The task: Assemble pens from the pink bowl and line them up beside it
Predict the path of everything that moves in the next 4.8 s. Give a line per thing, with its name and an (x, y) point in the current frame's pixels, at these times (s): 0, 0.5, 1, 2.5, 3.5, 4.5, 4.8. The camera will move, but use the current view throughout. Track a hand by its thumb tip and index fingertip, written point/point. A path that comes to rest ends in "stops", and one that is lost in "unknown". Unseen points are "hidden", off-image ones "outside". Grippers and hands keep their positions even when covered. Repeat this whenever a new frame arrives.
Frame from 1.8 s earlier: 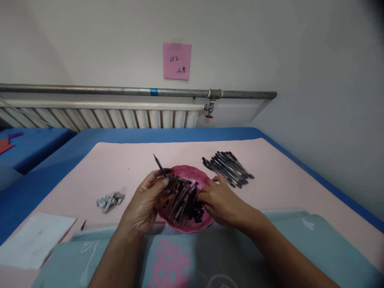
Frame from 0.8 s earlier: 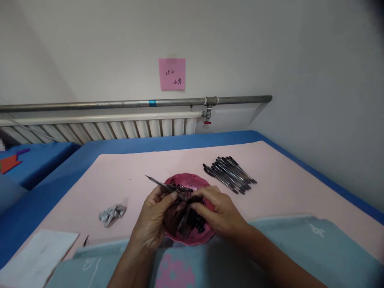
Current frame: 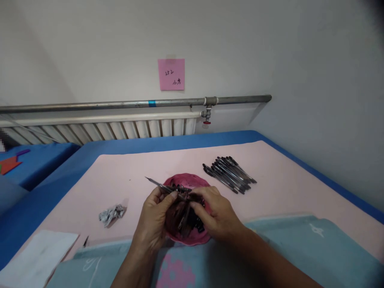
clear pen with black tip: (168, 189) (168, 189) (169, 189) (159, 184) (164, 184) (179, 189) (179, 190)
left hand: (180, 191)/(176, 189) (180, 192)/(176, 190) (181, 194)/(180, 190) (164, 185)/(165, 188) (166, 187)/(170, 191) (179, 192)/(184, 192) (179, 193)/(183, 192)

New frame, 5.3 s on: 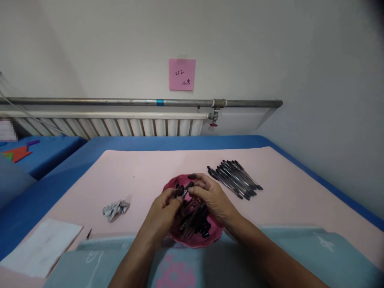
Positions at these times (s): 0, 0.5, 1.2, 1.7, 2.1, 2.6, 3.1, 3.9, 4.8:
left hand: (184, 195)/(186, 194) (183, 197)/(185, 188) (183, 195)/(185, 190) (184, 191)/(185, 190) (182, 191)/(182, 193) (185, 193)/(186, 194) (183, 193)/(185, 193) (182, 194)/(187, 193) (186, 200)/(191, 203)
right hand: (189, 188)/(189, 177) (186, 196)/(184, 185) (187, 189)/(189, 183) (211, 176)/(210, 175) (208, 187)/(203, 186) (204, 189)/(201, 188) (206, 181)/(201, 182) (193, 199)/(189, 203) (198, 189)/(194, 185)

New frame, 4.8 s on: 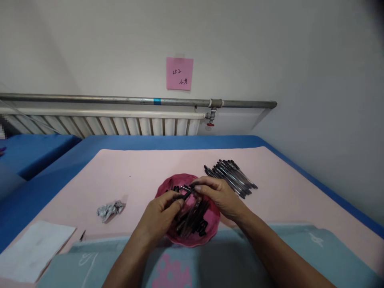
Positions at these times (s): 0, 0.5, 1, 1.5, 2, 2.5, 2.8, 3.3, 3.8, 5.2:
clear pen with black tip: (183, 198) (185, 199) (185, 198) (185, 198) (184, 199) (177, 196) (175, 195) (173, 194) (170, 192) (174, 194)
left hand: (183, 199)/(187, 202) (185, 199)/(189, 199) (185, 197)/(189, 197) (185, 198)/(189, 199) (184, 199)/(189, 201) (179, 199)/(183, 197) (177, 198)/(181, 197) (175, 197)/(179, 197) (170, 194)/(173, 194) (178, 196)/(182, 197)
right hand: (195, 188)/(191, 184) (194, 188)/(194, 179) (193, 185)/(194, 187) (193, 187)/(191, 188) (193, 190)/(192, 190) (197, 200)/(196, 200) (206, 223)/(204, 231) (203, 215)/(195, 222) (185, 219)/(178, 221) (198, 187)/(192, 183)

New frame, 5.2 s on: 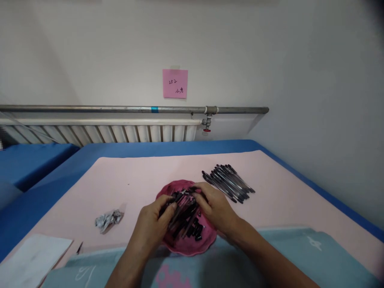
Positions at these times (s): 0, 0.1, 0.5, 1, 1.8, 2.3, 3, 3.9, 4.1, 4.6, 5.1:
clear pen with black tip: (172, 201) (173, 202) (175, 204) (177, 204) (180, 197) (223, 176) hidden hidden hidden hidden hidden
black pen cap: (192, 190) (191, 192) (190, 193) (188, 196) (185, 183) (214, 166) hidden hidden hidden hidden hidden
left hand: (176, 204)/(180, 204) (176, 204)/(181, 206) (175, 207)/(180, 208) (176, 206)/(180, 210) (176, 200)/(178, 191) (178, 199)/(180, 194) (169, 195)/(171, 192) (131, 285)/(136, 266) outside/(134, 269) outside/(135, 275) outside/(134, 275)
right hand: (196, 193)/(190, 190) (196, 194)/(188, 190) (199, 194)/(189, 190) (197, 196)/(188, 195) (183, 204)/(177, 201) (226, 178)/(222, 178) (239, 190)/(234, 187) (267, 261)/(254, 255) (270, 267)/(257, 260) (272, 272)/(258, 264) (273, 272)/(260, 265)

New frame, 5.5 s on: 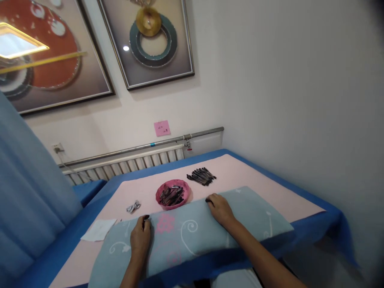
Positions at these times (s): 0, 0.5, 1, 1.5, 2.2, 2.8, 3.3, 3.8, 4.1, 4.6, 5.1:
clear pen barrel: hidden hidden hidden hidden hidden (171, 184) (175, 173) stops
left hand: (146, 219)/(149, 215) (147, 219)/(149, 215) (147, 194)/(148, 193) (168, 190)/(171, 190) (167, 187)/(168, 189) (161, 180)/(159, 179) stops
right hand: (211, 201)/(206, 202) (210, 202)/(206, 202) (207, 201)/(205, 203) (207, 201)/(204, 202) (180, 182)/(179, 185) (173, 185)/(170, 186) (174, 173)/(176, 172) (174, 173)/(176, 172) (174, 172)/(177, 171) (174, 173)/(178, 172) (174, 175)/(175, 173)

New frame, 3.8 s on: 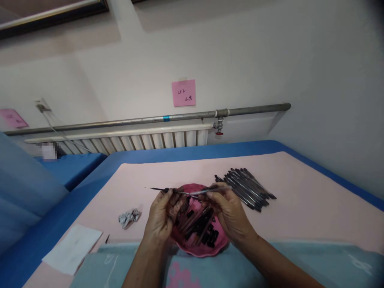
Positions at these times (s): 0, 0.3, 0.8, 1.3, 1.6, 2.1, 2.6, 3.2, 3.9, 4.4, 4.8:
thin black ink refill: (170, 191) (172, 192) (173, 193) (173, 193) (171, 192) (172, 192) (175, 190) (175, 186) (176, 187) (183, 187) (184, 187)
clear pen barrel: (209, 190) (207, 191) (208, 192) (211, 195) (205, 193) (194, 193) (188, 194) (177, 191) (177, 192) (184, 192) (185, 191)
left hand: (173, 191)/(171, 190) (174, 191)/(172, 190) (174, 192)/(172, 190) (174, 193)/(172, 191) (174, 191)/(170, 191) (178, 192)/(173, 190) (176, 188)/(181, 187) (180, 190)/(182, 183) (183, 193)/(184, 189) (189, 193)/(188, 190) (188, 192)/(190, 189)
right hand: (208, 191)/(212, 187) (208, 190)/(213, 186) (209, 191)/(213, 186) (208, 197)/(210, 192) (208, 195)/(212, 189) (208, 191)/(210, 188) (203, 195)/(208, 195) (216, 191)/(211, 191) (214, 213)/(213, 218) (212, 215)/(210, 221) (215, 215)/(213, 223)

